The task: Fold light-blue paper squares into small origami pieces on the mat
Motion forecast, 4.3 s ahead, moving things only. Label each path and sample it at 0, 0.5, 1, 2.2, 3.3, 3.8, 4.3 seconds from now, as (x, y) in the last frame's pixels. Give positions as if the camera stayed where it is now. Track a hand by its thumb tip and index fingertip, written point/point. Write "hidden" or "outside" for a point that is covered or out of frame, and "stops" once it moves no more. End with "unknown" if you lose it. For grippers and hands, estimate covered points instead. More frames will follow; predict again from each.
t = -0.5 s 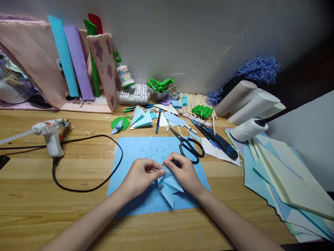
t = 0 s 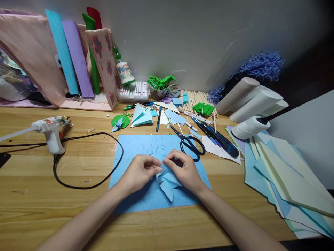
light-blue origami paper: (168, 181) (167, 178) (173, 171) (171, 172) (167, 166) (166, 170) (165, 157)
left hand: (163, 170)/(164, 169) (162, 166)/(159, 163) (164, 165)/(165, 166) (162, 166)/(165, 170) (162, 168)/(166, 166) (160, 164)/(164, 166) (159, 154)/(160, 160)
right hand: (164, 159)/(166, 165) (163, 161)/(165, 163) (169, 156)/(171, 157) (171, 158)/(171, 161) (172, 168)/(170, 168) (174, 164)/(171, 165) (171, 156)/(169, 158)

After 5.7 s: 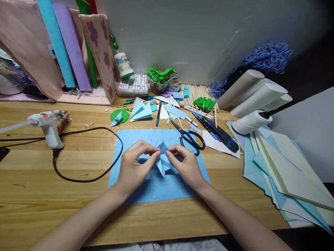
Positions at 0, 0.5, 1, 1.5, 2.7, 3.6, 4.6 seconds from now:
light-blue origami paper: (164, 158) (165, 160) (165, 157) (161, 163) (159, 169) (157, 171) (158, 166)
left hand: (158, 153)/(161, 153) (159, 150)/(158, 147) (160, 149)/(159, 155) (155, 147)/(152, 159) (154, 149)/(150, 160) (154, 145)/(148, 160) (159, 150)/(152, 161)
right hand: (167, 152)/(165, 154) (169, 151)/(166, 153) (168, 151)/(162, 146) (167, 160)/(158, 150) (163, 165)/(154, 157) (163, 166)/(154, 158) (164, 163)/(157, 160)

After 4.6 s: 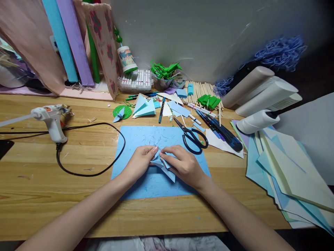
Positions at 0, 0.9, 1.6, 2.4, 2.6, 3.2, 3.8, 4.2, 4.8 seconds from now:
light-blue origami paper: (161, 162) (161, 166) (159, 166) (158, 165) (160, 156) (163, 161) (165, 167) (164, 168) (164, 170)
left hand: (161, 147)/(154, 158) (160, 145)/(164, 148) (159, 144)/(156, 155) (154, 143)/(161, 150) (153, 139)/(158, 143) (160, 153)/(158, 156) (167, 157)/(162, 159) stops
right hand: (166, 160)/(159, 157) (166, 159)/(158, 156) (164, 161)/(156, 157) (160, 161)/(157, 161) (168, 151)/(166, 151) (166, 152)/(168, 152) (165, 151)/(169, 154) (164, 154)/(165, 158) (165, 152)/(166, 157)

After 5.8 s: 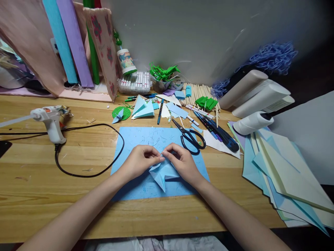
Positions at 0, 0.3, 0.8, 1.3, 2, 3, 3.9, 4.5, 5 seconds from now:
light-blue origami paper: (162, 172) (162, 174) (160, 173) (160, 174) (170, 164) (168, 155) (169, 156) (167, 152) (165, 148)
left hand: (165, 160)/(162, 160) (165, 160)/(162, 163) (163, 160)/(162, 165) (160, 164)/(160, 164) (162, 163)/(163, 158) (162, 158)/(164, 154) (162, 162)/(170, 162) (161, 158)/(172, 150) (158, 149)/(162, 146)
right hand: (164, 152)/(163, 155) (164, 156)/(161, 158) (164, 156)/(163, 157) (163, 156)/(161, 159) (169, 148)/(168, 150) (170, 158)/(169, 157) (172, 156)/(169, 156) (171, 153)/(168, 153) (174, 148)/(168, 147)

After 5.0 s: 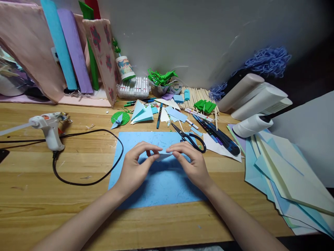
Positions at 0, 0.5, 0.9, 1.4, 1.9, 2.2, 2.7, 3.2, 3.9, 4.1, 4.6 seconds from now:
light-blue origami paper: (164, 154) (165, 161) (162, 158) (164, 161) (165, 166) (167, 167) stops
left hand: (158, 155)/(161, 151) (161, 153)/(161, 151) (158, 151)/(153, 152) (160, 153)/(157, 156) (159, 154)/(161, 161) (162, 154)/(164, 157) (163, 155)/(164, 158) (165, 157)/(165, 158) (162, 154)/(164, 157) (163, 156)/(163, 159) (166, 157)/(164, 160)
right hand: (174, 153)/(168, 153) (170, 156)/(168, 156) (166, 157)/(165, 153) (167, 157)/(161, 151) (169, 158)/(161, 148) (169, 157)/(161, 148) (166, 157)/(163, 154) (167, 156)/(163, 155) (167, 157)/(165, 156) (167, 158)/(166, 159) (164, 159)/(166, 157)

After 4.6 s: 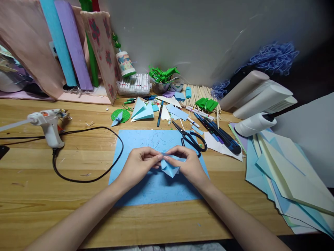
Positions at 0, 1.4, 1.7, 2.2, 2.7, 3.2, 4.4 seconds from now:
light-blue origami paper: (169, 166) (170, 167) (168, 167) (170, 173) (164, 158) (165, 164) (164, 170)
left hand: (166, 156)/(164, 158) (164, 157)/(164, 160) (164, 159)/(163, 160) (164, 163)/(166, 164) (159, 151)/(156, 150) (162, 152)/(162, 154) (161, 156)/(160, 162)
right hand: (164, 157)/(166, 156) (164, 157)/(166, 159) (166, 157)/(163, 156) (168, 158)/(166, 160) (165, 155)/(168, 154) (169, 156)/(161, 150) (166, 159)/(161, 158)

